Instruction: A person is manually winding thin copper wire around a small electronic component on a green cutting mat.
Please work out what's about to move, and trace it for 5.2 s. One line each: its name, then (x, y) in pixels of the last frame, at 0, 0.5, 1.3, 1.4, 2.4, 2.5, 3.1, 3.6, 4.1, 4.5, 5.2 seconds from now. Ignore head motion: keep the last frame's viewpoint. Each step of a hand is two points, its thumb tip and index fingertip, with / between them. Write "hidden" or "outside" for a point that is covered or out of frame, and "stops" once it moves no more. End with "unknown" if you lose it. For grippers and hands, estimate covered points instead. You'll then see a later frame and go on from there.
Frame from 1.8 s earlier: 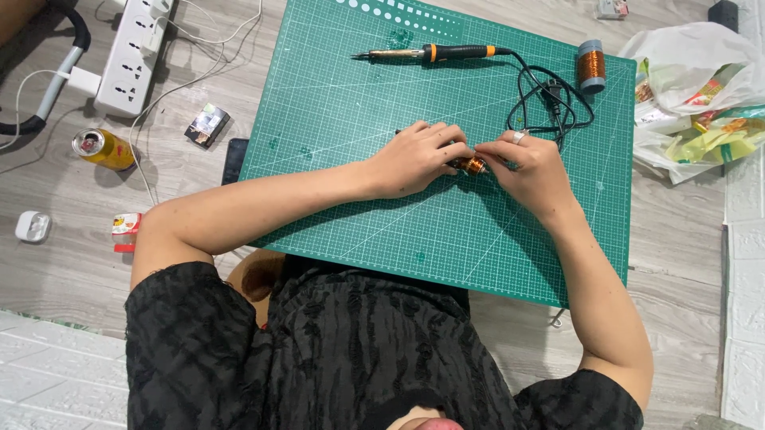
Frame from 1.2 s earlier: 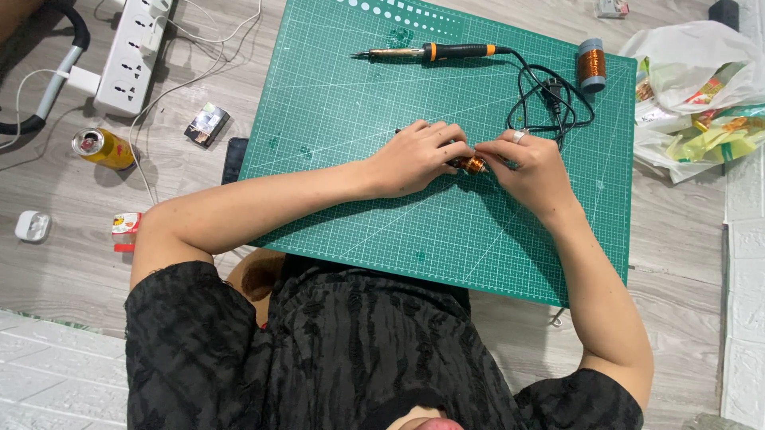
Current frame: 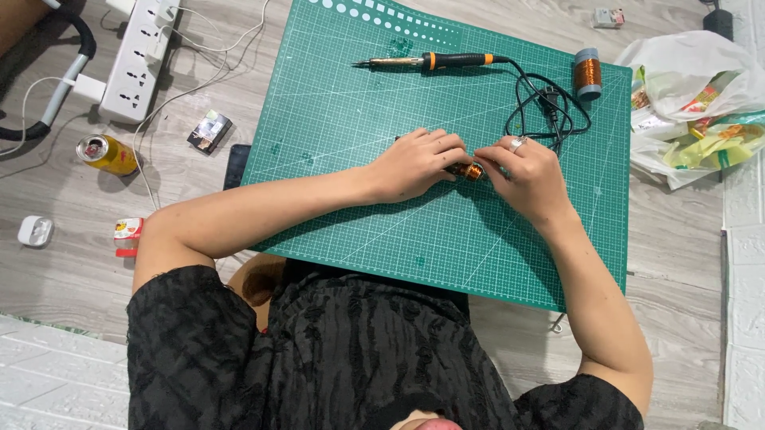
dark motor armature with copper winding: (459, 168) (459, 168) (455, 162) (455, 161) (451, 141) stops
left hand: (453, 175)/(460, 164) (455, 176)/(462, 163) (456, 170)/(459, 157) (457, 168)/(459, 155) (456, 150)/(456, 136) (455, 150)/(456, 137) (455, 150)/(454, 139) (459, 152)/(462, 140) stops
right hand: (481, 155)/(481, 156) (482, 155)/(481, 157) (467, 162)/(469, 161) (466, 162)/(469, 160) (479, 161)/(463, 160) stops

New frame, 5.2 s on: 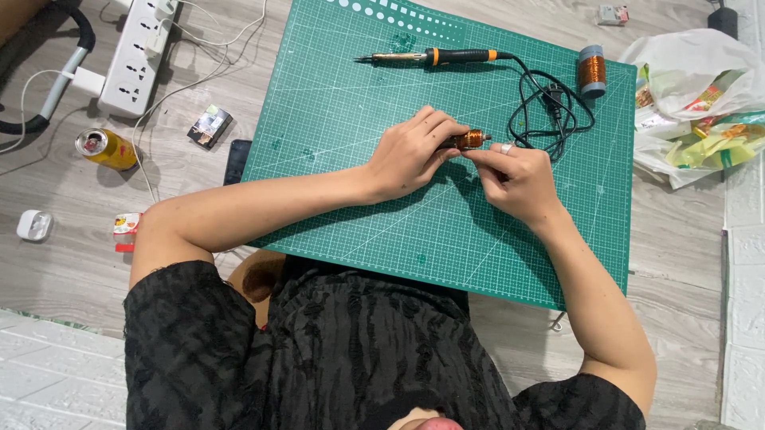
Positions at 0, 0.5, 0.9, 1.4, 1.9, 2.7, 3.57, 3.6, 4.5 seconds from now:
dark motor armature with copper winding: (457, 141) (457, 141) (457, 140) (457, 140) (457, 141) (456, 141) (457, 141) (457, 141) (470, 176)
left hand: (461, 148)/(465, 135) (460, 148)/(464, 135) (461, 147)/(464, 136) (461, 147)/(463, 136) (461, 148)/(464, 135) (461, 149)/(463, 136) (461, 148)/(462, 135) (461, 147)/(462, 134) (469, 180)/(478, 170)
right hand: (481, 157)/(469, 161) (480, 158)/(469, 161) (481, 158)/(469, 161) (481, 158)/(469, 162) (480, 158)/(468, 161) (480, 158)/(469, 161) (480, 158)/(468, 161) (480, 158)/(467, 160) (487, 147)/(481, 147)

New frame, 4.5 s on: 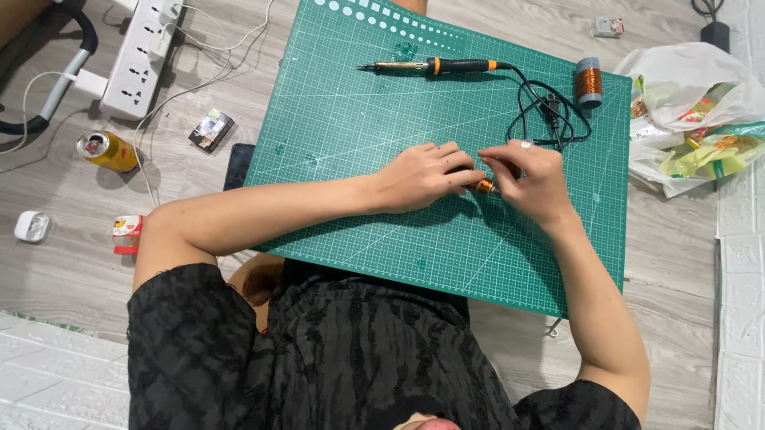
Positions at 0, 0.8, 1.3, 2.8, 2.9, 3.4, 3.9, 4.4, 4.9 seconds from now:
dark motor armature with copper winding: (470, 183) (457, 162) (457, 164) (468, 169) (467, 171) (463, 149) (457, 150) (445, 136) (439, 122)
left hand: (469, 187)/(478, 177) (460, 172)/(456, 155) (458, 171)/(454, 158) (467, 178)/(479, 155) (465, 181)/(477, 154) (464, 160)/(456, 135) (463, 159)/(456, 146) (464, 145)/(458, 138) (458, 129)/(451, 130)
right hand: (487, 155)/(481, 154) (470, 168)/(472, 173) (471, 168)/(470, 173) (491, 151)/(484, 151) (488, 151)/(486, 154) (478, 156)/(483, 159) (477, 170)/(475, 172) (470, 170)/(460, 171) (473, 170)/(457, 167)

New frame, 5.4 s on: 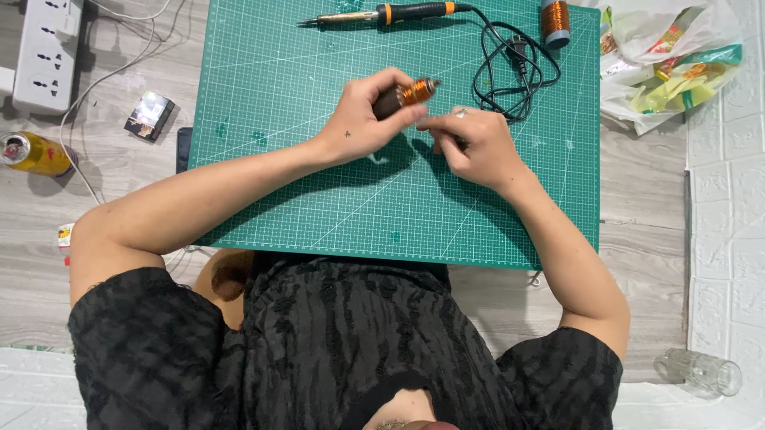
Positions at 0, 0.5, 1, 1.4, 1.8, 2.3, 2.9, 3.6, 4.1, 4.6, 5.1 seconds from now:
dark motor armature with copper winding: (399, 97) (409, 126) (407, 120) (396, 97) (395, 91) (400, 108) (397, 108) (394, 101) (389, 93) (380, 78) (373, 72)
small copper wire bobbin: hidden hidden hidden (429, 152) (408, 145) (408, 145) (408, 145) (405, 138) (402, 132) (398, 113) (424, 186)
left hand: (428, 111)/(415, 106) (431, 147)/(429, 125) (432, 143)/(426, 119) (425, 114)/(414, 102) (423, 104)/(409, 101) (424, 123)/(419, 114) (422, 118)/(419, 113) (421, 108)/(409, 107) (416, 99)/(404, 101) (408, 81)/(397, 87) (399, 73)/(391, 78)
right hand: (438, 128)/(420, 130) (441, 126)/(433, 125) (432, 138)/(430, 134) (436, 123)/(434, 124) (442, 127)/(436, 128) (432, 139)/(436, 134) (429, 140)/(426, 132) (434, 142)/(430, 135) (427, 139)/(425, 133) (443, 116)/(443, 119) (457, 118)/(457, 88)

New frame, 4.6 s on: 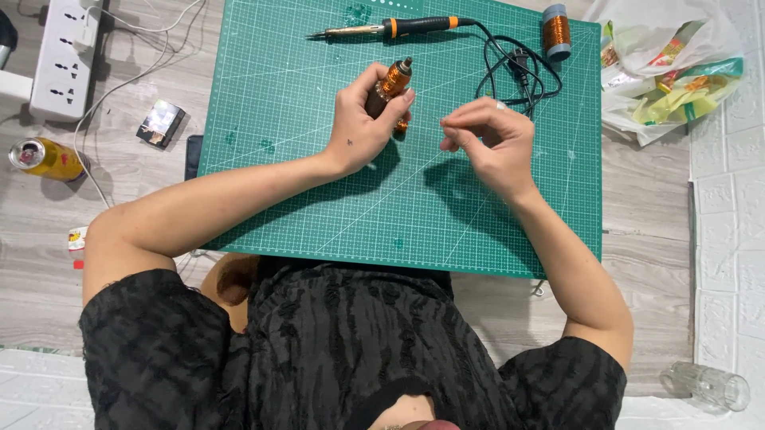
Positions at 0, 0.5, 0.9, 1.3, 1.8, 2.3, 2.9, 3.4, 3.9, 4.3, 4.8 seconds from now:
dark motor armature with copper winding: (385, 90) (378, 83) (362, 62) (376, 66) (391, 81) (408, 124) (418, 166) (421, 130) (423, 126) (427, 160) (426, 144)
small copper wire bobbin: (402, 123) (427, 193) (456, 192) (456, 192) (456, 192) (456, 192) (456, 192) hidden hidden hidden hidden
left hand: (412, 93)/(401, 98) (404, 85)/(395, 90) (385, 59)/(377, 69) (399, 68)/(390, 76) (411, 92)/(402, 92) (421, 137)/(417, 124) (418, 175)/(427, 152) (426, 141)/(429, 119) (431, 138)/(434, 114) (434, 171)/(439, 151) (430, 155)/(442, 115)
right hand: (445, 126)/(446, 129) (459, 128)/(460, 100) (453, 137)/(439, 97) (453, 147)/(429, 144) (466, 134)/(437, 123) (430, 145)/(422, 143) (444, 123)/(444, 123) (430, 141)/(432, 143) (444, 141)/(436, 148) (446, 128)/(447, 134) (441, 136)/(450, 146)

